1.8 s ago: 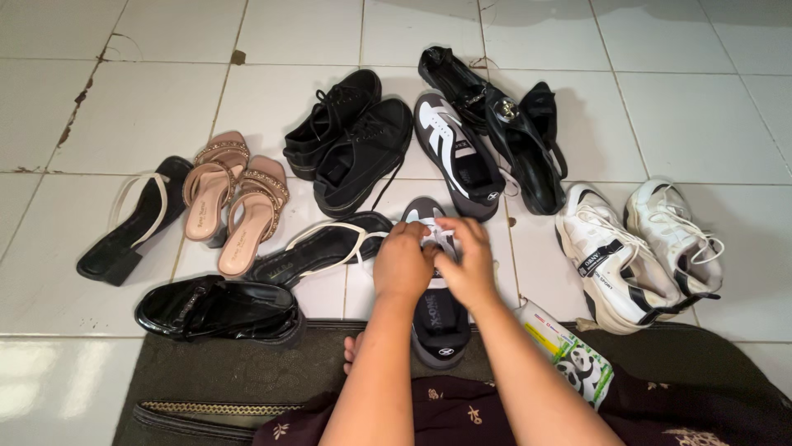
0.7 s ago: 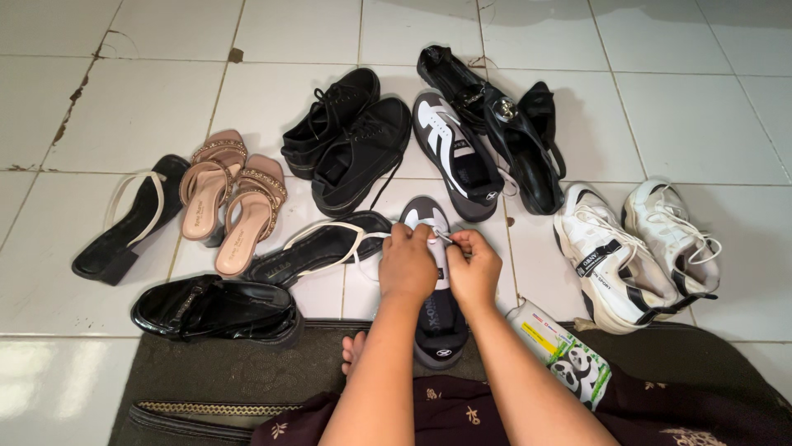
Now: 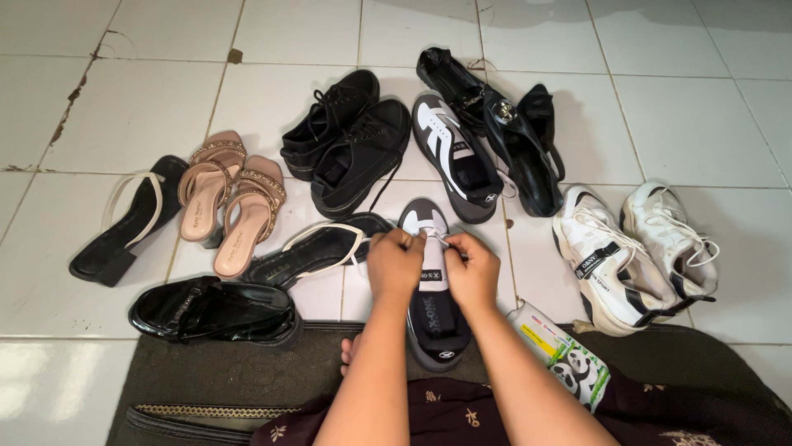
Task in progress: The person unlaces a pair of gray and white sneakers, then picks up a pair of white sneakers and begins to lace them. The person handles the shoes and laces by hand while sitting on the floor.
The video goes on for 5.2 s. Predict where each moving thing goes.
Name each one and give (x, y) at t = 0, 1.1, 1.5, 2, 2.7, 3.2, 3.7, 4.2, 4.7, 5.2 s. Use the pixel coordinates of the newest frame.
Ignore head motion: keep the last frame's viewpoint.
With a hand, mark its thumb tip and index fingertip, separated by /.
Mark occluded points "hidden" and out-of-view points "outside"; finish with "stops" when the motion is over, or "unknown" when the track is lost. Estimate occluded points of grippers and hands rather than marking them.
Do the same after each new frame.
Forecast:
left hand: (423, 234)/(411, 248) (422, 237)/(425, 236) (391, 222)/(396, 221) (431, 242)/(435, 232) (429, 239)/(426, 238) (386, 220)/(379, 215) (433, 248)/(429, 242) (433, 242)/(429, 241) (393, 221)/(395, 222) (432, 241)/(433, 235)

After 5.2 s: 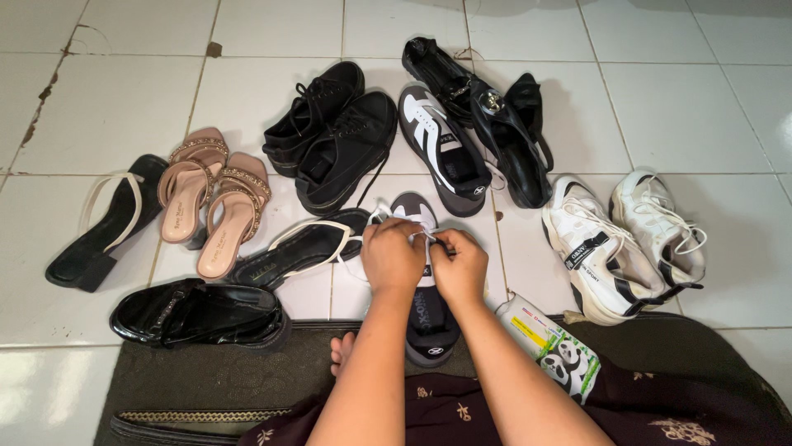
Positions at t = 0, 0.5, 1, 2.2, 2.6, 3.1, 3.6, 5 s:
left hand: (419, 236)/(420, 230) (421, 237)/(418, 234) (401, 229)/(395, 229) (400, 226)/(399, 225) (393, 234)/(396, 233) (378, 229)/(383, 223) (422, 266)/(400, 210) (394, 242)/(391, 232)
right hand: (437, 244)/(436, 237) (440, 243)/(441, 243) (441, 243)/(442, 242) (439, 243)/(441, 242) (437, 242)/(439, 238) (441, 242)/(438, 227) (437, 248)/(430, 229) (412, 248)/(418, 234)

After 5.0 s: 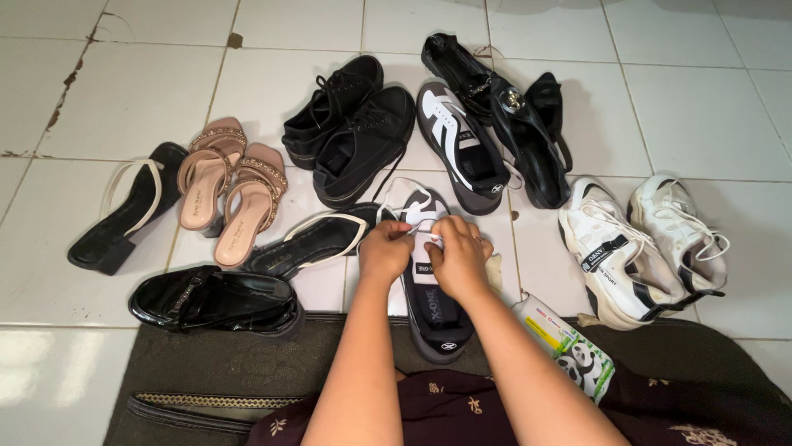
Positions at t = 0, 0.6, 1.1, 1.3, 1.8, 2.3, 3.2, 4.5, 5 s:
right hand: (427, 246)/(434, 232) (421, 238)/(423, 239) (438, 232)/(445, 226) (448, 224)/(455, 217) (425, 237)/(426, 232) (463, 221)/(467, 217) (432, 231)/(437, 228) (430, 237)/(433, 230) (435, 235)/(446, 219)

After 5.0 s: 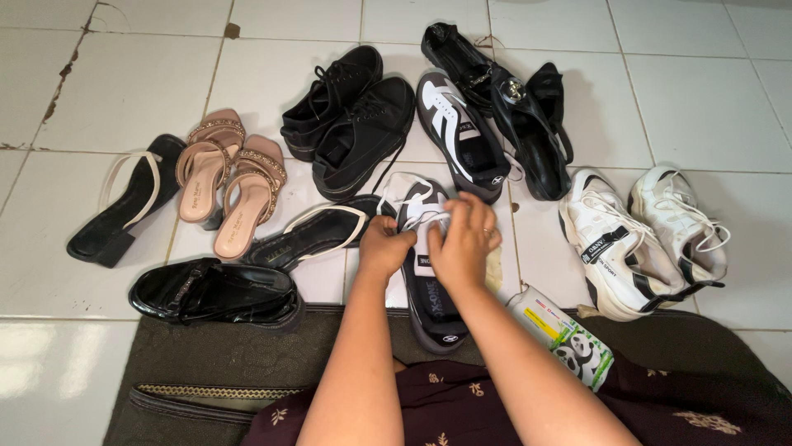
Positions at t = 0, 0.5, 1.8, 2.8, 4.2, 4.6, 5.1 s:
right hand: (435, 227)/(446, 211) (428, 232)/(432, 227) (447, 222)/(454, 217) (433, 229)/(438, 222) (427, 239)/(426, 218) (424, 236)/(426, 224) (444, 227)/(453, 223)

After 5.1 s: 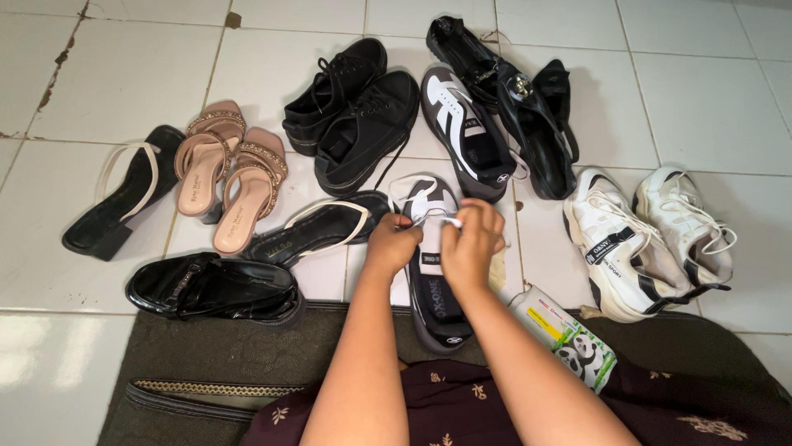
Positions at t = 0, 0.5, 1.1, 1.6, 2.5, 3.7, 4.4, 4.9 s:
white shoelace: (437, 216) (449, 213) (436, 211) (456, 216) (442, 213) (453, 215) (444, 216) (433, 217)
right hand: (448, 225)/(458, 222) (478, 222)/(489, 214) (433, 231)/(435, 222) (487, 221)/(489, 215) (461, 222)/(464, 220) (455, 219)/(474, 208) (451, 224)/(457, 218) (431, 230)/(435, 216)

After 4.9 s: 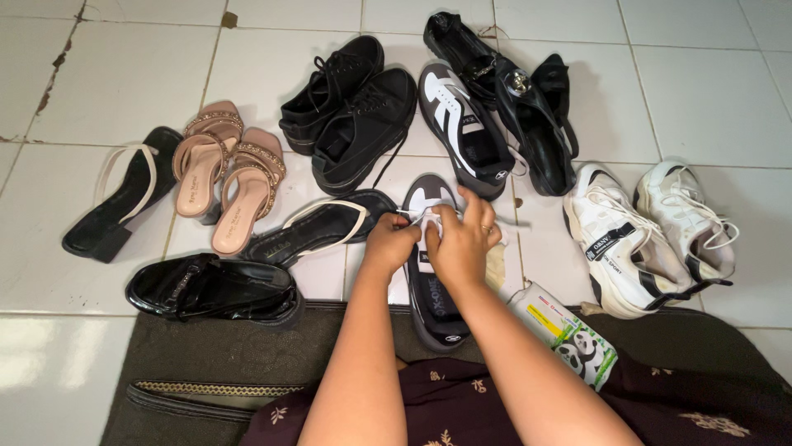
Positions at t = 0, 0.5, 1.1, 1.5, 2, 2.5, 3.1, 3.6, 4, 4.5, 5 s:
white shoelace: (431, 214) (436, 213) (436, 208) (433, 214) (457, 223) (454, 222) (448, 225) (426, 214) (423, 206) (373, 212) (375, 204)
left hand: (417, 232)/(407, 225) (419, 232)/(410, 227) (419, 232)/(409, 226) (419, 232)/(412, 226) (416, 230)/(411, 225) (420, 232)/(410, 223) (420, 233)/(411, 221) (419, 229)/(412, 221) (418, 199)/(400, 191) (303, 165)/(356, 160) (442, 220)/(429, 223)
right hand: (429, 228)/(434, 213) (448, 227)/(448, 215) (430, 227)/(432, 225) (435, 227)/(439, 222) (480, 216)/(480, 213) (460, 212)/(459, 204) (448, 234)/(455, 244) (446, 201)/(432, 150) (466, 196)/(459, 179) (457, 228)/(456, 209) (454, 223)/(457, 223)

